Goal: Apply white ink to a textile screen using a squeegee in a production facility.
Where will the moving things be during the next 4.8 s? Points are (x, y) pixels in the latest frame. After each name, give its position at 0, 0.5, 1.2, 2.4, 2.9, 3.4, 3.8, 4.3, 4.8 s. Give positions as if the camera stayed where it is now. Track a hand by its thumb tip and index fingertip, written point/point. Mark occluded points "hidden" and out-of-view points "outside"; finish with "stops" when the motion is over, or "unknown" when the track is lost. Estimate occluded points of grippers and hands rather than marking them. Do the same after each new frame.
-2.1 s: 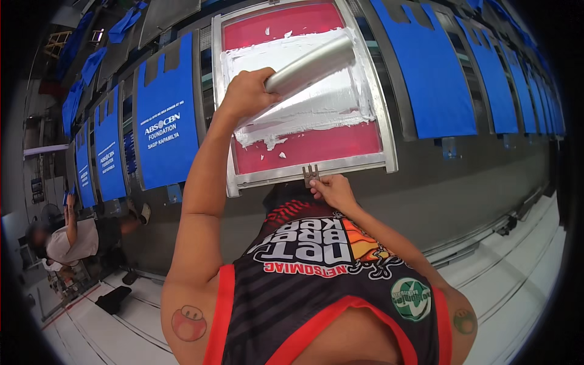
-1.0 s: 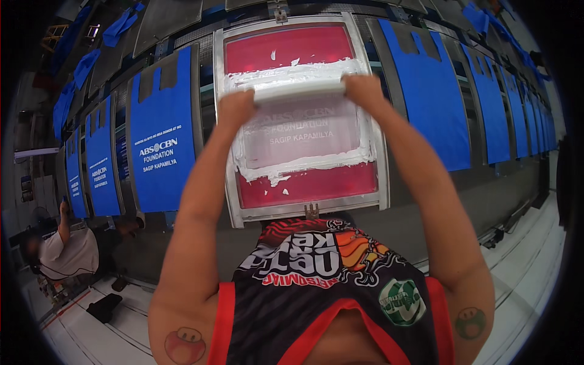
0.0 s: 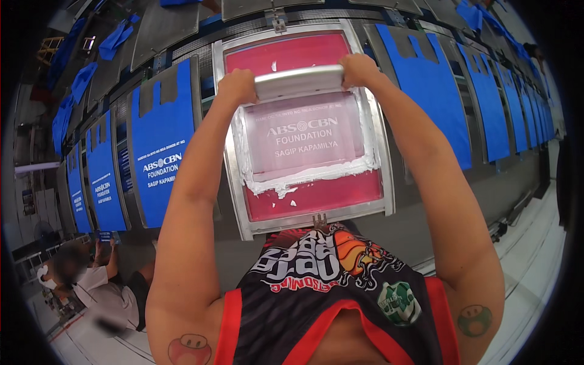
metal squeegee: (298, 82) (288, 71) (308, 185) (244, 130) (381, 103) (379, 97) (421, 91) (438, 137) (424, 101)
red printing screen with aluminum frame: (302, 126) (300, 129) (303, 123) (313, 123) (409, 108) (404, 101) (407, 105) (423, 108) (423, 108)
left hand: (255, 96)/(251, 83) (285, 80)/(280, 63) (297, 186)/(302, 179) (233, 137)/(231, 130) (381, 100)/(371, 97) (380, 97)/(369, 93) (419, 106)/(407, 86) (433, 143)/(434, 132) (396, 106)/(393, 102)
right hand: (345, 82)/(344, 72) (317, 227)/(320, 229) (312, 225)/(311, 225) (397, 160)/(390, 169) (468, 147)/(460, 151) (467, 139)/(466, 138) (426, 188)/(424, 197) (461, 175)/(457, 167) (448, 101)/(446, 101)

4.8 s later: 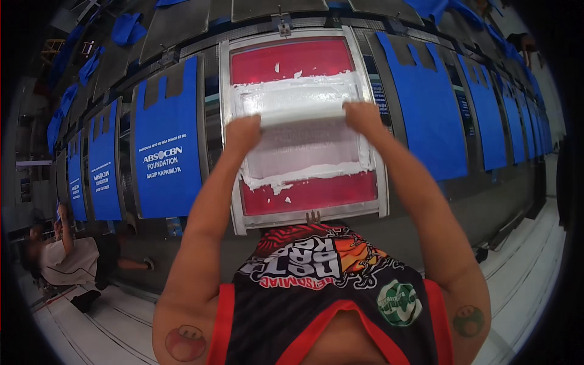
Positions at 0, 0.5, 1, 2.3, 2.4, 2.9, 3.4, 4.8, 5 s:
metal squeegee: (302, 117) (301, 94) (301, 86) (308, 181) (302, 155) (296, 123) (244, 128) (408, 96) (433, 108)
red printing screen with aluminum frame: (301, 128) (301, 128) (301, 128) (305, 121) (307, 118) (303, 126) (312, 129) (411, 119) (407, 120)
left hand: (257, 128)/(255, 124) (260, 104)/(256, 97) (259, 97)/(257, 87) (303, 181)/(308, 175) (301, 160)/(301, 150) (297, 127)/(291, 117) (236, 122)/(236, 118) (415, 101)/(401, 88) (432, 120)/(426, 102)
right hand: (348, 112)/(348, 112) (348, 105)/(349, 96) (349, 91)/(345, 80) (310, 220)/(309, 223) (312, 220)/(310, 224) (322, 223)/(336, 230) (395, 168)/(389, 173) (434, 204)/(427, 206) (425, 202)/(423, 206)

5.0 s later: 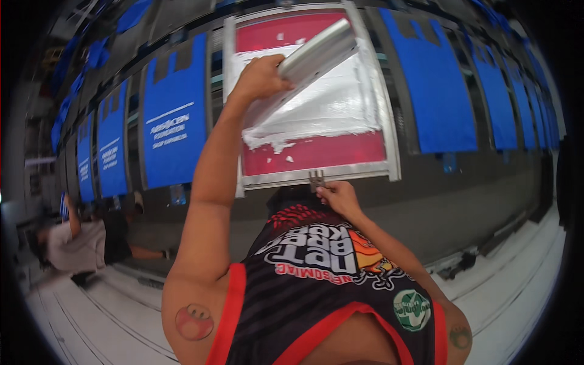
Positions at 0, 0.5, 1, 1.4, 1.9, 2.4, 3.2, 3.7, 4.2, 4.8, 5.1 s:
metal squeegee: (297, 73) (316, 124) (307, 61) (308, 75) (304, 61) (301, 32) (311, 125) (306, 81) (248, 88) (369, 73) (389, 71)
red printing screen with aluminum frame: (308, 95) (307, 85) (307, 85) (307, 85) (307, 85) (309, 91) (315, 86) (309, 89) (314, 91) (418, 93) (430, 93)
left hand: (292, 87)/(286, 68) (312, 130)/(314, 115) (269, 79)/(259, 72) (265, 88)/(260, 84) (261, 72)/(256, 67) (299, 41)/(298, 26) (301, 125)/(309, 116) (301, 85)/(302, 79) (242, 84)/(242, 82) (366, 65)/(359, 66) (389, 64)/(380, 63)
right hand: (319, 189)/(321, 194) (345, 144)/(354, 112) (355, 64)/(355, 63) (358, 73)/(355, 72) (352, 60)/(350, 55) (317, 186)/(315, 193) (316, 185)/(314, 190) (316, 186)/(317, 193) (401, 130)/(409, 138) (475, 139)/(465, 146) (477, 131)/(469, 138)

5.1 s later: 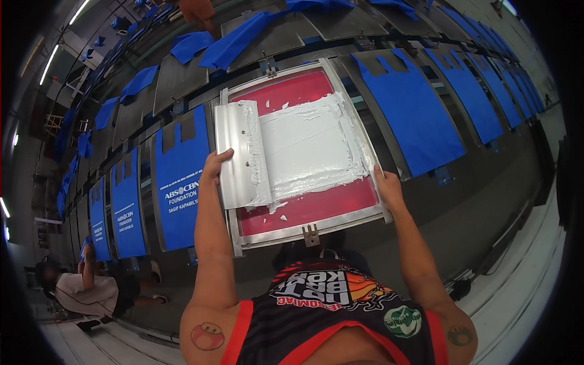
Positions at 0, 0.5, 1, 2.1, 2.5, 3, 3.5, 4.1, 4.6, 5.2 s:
metal squeegee: (241, 154) (245, 154) (299, 146) (305, 164) (308, 183) (291, 114) (283, 102) (313, 193) (308, 152) (246, 161)
left hand: (233, 150)/(235, 149) (238, 150)/(237, 148) (295, 158)/(291, 142) (263, 181)/(263, 176) (261, 177)/(260, 170) (292, 120)/(287, 108) (281, 108)/(278, 98) (304, 191)/(310, 180) (306, 154)/(306, 147) (239, 161)/(239, 159)
right hand: (375, 166)/(377, 176) (358, 192)/(362, 190) (323, 230)/(325, 236) (347, 147)/(345, 146) (350, 167)/(344, 164) (325, 135)/(330, 124) (328, 235)/(328, 240) (324, 232)/(325, 237) (329, 232)/(333, 238) (383, 166)/(380, 179)

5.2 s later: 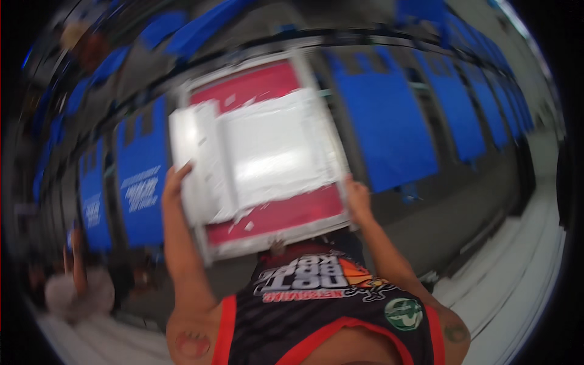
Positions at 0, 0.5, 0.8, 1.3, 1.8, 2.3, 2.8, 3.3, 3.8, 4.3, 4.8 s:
metal squeegee: (201, 162) (235, 146) (233, 141) (234, 145) (292, 159) (302, 198) (303, 192) (296, 154) (275, 95) (277, 90) (290, 180)
red printing screen with aluminum frame: (263, 153) (294, 142) (296, 140) (289, 144) (295, 147) (288, 144) (288, 144) (288, 144) (288, 144) (298, 153) (297, 142)
left hand: (193, 163)/(193, 159) (225, 144)/(228, 139) (222, 141)/(223, 137) (228, 144)/(226, 138) (286, 173)/(283, 156) (255, 210)/(254, 205) (253, 181)/(251, 179) (248, 170)/(247, 167) (275, 104)/(276, 87) (276, 100)/(277, 86) (286, 185)/(289, 172)
right hand: (348, 177)/(345, 188) (375, 177)/(376, 184) (375, 171)/(375, 180) (351, 216)/(354, 215) (311, 238)/(313, 243) (350, 187)/(349, 184) (352, 178)/(348, 175) (344, 151)/(343, 151) (315, 221)/(329, 224) (305, 247)/(303, 250) (306, 237)/(306, 241)

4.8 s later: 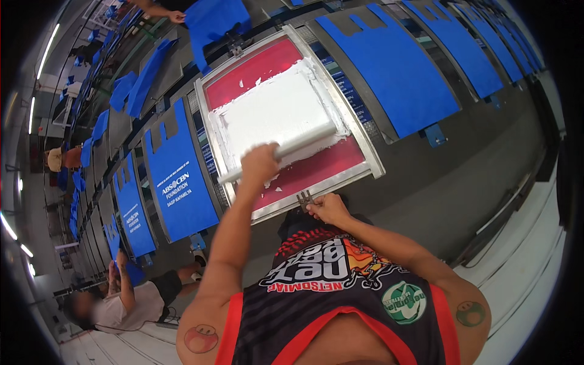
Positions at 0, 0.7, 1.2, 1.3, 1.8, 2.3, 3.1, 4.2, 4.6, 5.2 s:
metal squeegee: (278, 155) (221, 137) (235, 120) (273, 100) (316, 81) (343, 61) (389, 94) (359, 58) (357, 60) (344, 33)
red printing screen with aluminum frame: (278, 120) (276, 127) (301, 114) (332, 98) (358, 82) (369, 83) (367, 81) (367, 81) (367, 81) (361, 90)
left hand: (275, 160)/(276, 148) (216, 135)/(216, 134) (225, 120)/(227, 118) (265, 98)/(264, 99) (307, 76)/(307, 79) (350, 69)/(335, 62) (387, 101)/(384, 90) (328, 75)/(323, 69) (325, 75)/(322, 71) (347, 43)/(340, 33)
right hand: (309, 207)/(311, 211) (351, 132)/(363, 134) (391, 122)/(388, 131) (422, 108)/(419, 119) (439, 86)/(437, 96) (422, 160)/(419, 160) (424, 149)/(421, 143) (393, 55)/(389, 49) (388, 48)/(386, 47) (410, 160)/(410, 169)

